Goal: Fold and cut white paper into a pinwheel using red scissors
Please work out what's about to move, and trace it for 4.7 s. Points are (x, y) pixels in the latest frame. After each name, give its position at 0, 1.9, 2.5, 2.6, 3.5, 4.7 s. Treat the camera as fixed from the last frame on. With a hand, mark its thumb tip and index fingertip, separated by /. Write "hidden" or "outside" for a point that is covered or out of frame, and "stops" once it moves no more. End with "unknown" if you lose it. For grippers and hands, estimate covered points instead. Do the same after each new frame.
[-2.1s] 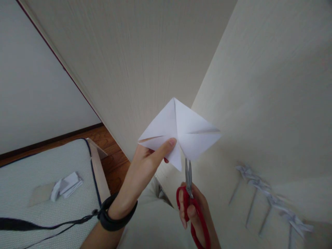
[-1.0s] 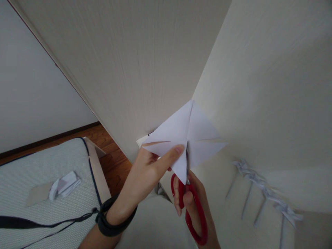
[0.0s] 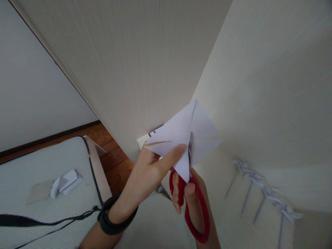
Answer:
white paper square with diagonal slits: (188, 140) (175, 140) (163, 143) (161, 142) (158, 155) (162, 174)
red-handled scissors: (188, 181) hidden (179, 179) stops
left hand: (185, 144)/(185, 146) (174, 147)/(171, 154) (165, 150)/(162, 152) (163, 151)/(160, 150) (158, 151)/(157, 148) (164, 157)/(161, 169)

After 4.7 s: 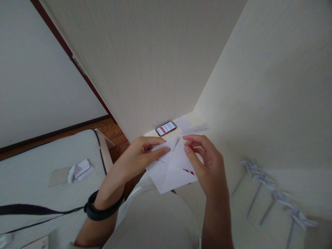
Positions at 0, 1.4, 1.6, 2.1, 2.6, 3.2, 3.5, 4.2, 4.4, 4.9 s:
white paper square with diagonal slits: (171, 165) (172, 175) (172, 178) (177, 173) (179, 171) (181, 173) (180, 173) (178, 179) (180, 182) (178, 197)
left hand: (173, 149)/(170, 160) (184, 153)/(183, 160) (184, 153)/(182, 162) (185, 158)/(185, 159) (185, 154)/(185, 159) (186, 157)/(187, 163) (184, 157)/(186, 162) (186, 157)/(185, 163) (187, 160)/(186, 166) (190, 172)/(189, 178)
right hand: (186, 147)/(184, 140) (188, 153)/(185, 153) (191, 155)/(185, 155) (197, 155)/(184, 153) (190, 151)/(187, 150) (191, 155)/(191, 156) (191, 154)/(190, 156) (191, 157)/(190, 159) (191, 157)/(191, 160) (193, 162)/(193, 168)

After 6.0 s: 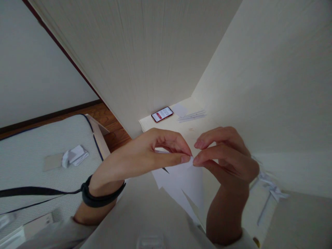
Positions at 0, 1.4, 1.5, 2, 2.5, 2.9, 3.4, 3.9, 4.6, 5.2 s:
white paper square with diagonal slits: (179, 182) (180, 164) (180, 164) (182, 162) (181, 165) (179, 165) (179, 163) (179, 164) (179, 168) (179, 167)
left hand: (191, 161)/(191, 165) (186, 153)/(183, 157) (188, 155)/(184, 158) (187, 153)/(183, 156) (187, 151)/(183, 159) (183, 151)/(182, 156) (184, 148)/(181, 155) (184, 149)/(180, 157) (186, 149)/(183, 159) (187, 151)/(183, 158)
right hand: (196, 157)/(194, 162) (191, 146)/(193, 151) (191, 146)/(193, 151) (190, 147)/(190, 149) (185, 148)/(190, 148) (188, 145)/(189, 148) (191, 142)/(190, 147) (192, 142)/(189, 145) (190, 144)/(190, 149) (190, 143)/(191, 149)

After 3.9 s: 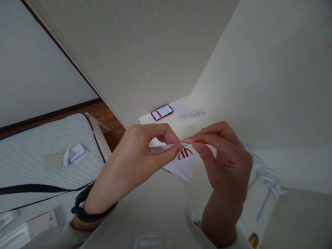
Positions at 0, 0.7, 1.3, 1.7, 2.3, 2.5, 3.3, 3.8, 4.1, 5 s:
white paper square with diagonal slits: (177, 162) (177, 165) (177, 165) (177, 165) (176, 167) (178, 179) (177, 181) (175, 170) (176, 172) (177, 181)
left hand: (182, 147)/(178, 155) (184, 147)/(181, 157) (185, 149)/(181, 156) (186, 147)/(181, 157) (185, 148)/(179, 156) (189, 156)/(184, 161) (193, 164)/(191, 168) (188, 152)/(190, 159) (186, 151)/(190, 158) (192, 152)/(195, 159)
right hand: (190, 139)/(187, 143) (188, 141)/(188, 146) (189, 140)/(189, 147) (190, 139)/(189, 146) (192, 143)/(194, 143) (194, 150)/(193, 154) (201, 157)/(193, 165) (193, 149)/(190, 154) (191, 147)/(192, 152) (194, 149)/(194, 148)

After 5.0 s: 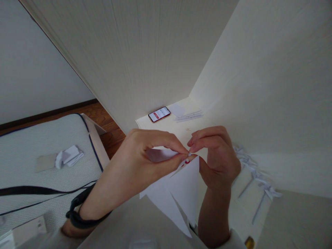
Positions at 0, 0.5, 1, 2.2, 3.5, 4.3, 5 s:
white paper square with diagonal slits: (171, 185) (174, 178) (174, 181) (184, 184) (189, 185) (195, 183) (186, 193)
left hand: (187, 155)/(189, 163) (186, 157)/(188, 164) (189, 158)/(191, 166) (194, 166)/(193, 162) (198, 166)/(201, 166) (191, 171)/(206, 173) (193, 168)/(197, 173)
right hand: (189, 152)/(189, 151) (189, 158)/(189, 158) (194, 158)/(189, 160) (198, 160)/(193, 159) (200, 164)/(198, 163) (198, 169)/(201, 168) (202, 168)/(198, 171)

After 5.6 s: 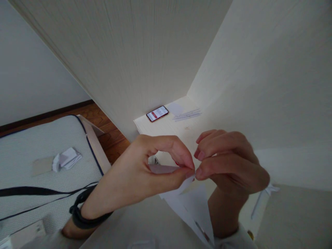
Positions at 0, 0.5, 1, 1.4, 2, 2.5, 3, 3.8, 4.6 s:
white paper square with diagonal slits: (184, 194) (179, 192) (176, 186) (179, 181) (179, 175) (189, 167) (191, 163) (196, 176) (203, 170)
red-handled scissors: (183, 154) (183, 154) (183, 154) (183, 154) (183, 154) (183, 150) (230, 121) (245, 137) (242, 140)
left hand: (190, 171)/(195, 174) (194, 168)/(195, 169) (189, 167)/(194, 162) (191, 166)/(195, 159) (186, 138)/(183, 139) (188, 129)/(187, 130) (198, 133)/(196, 132) (201, 144)/(196, 143) (203, 149)/(197, 142)

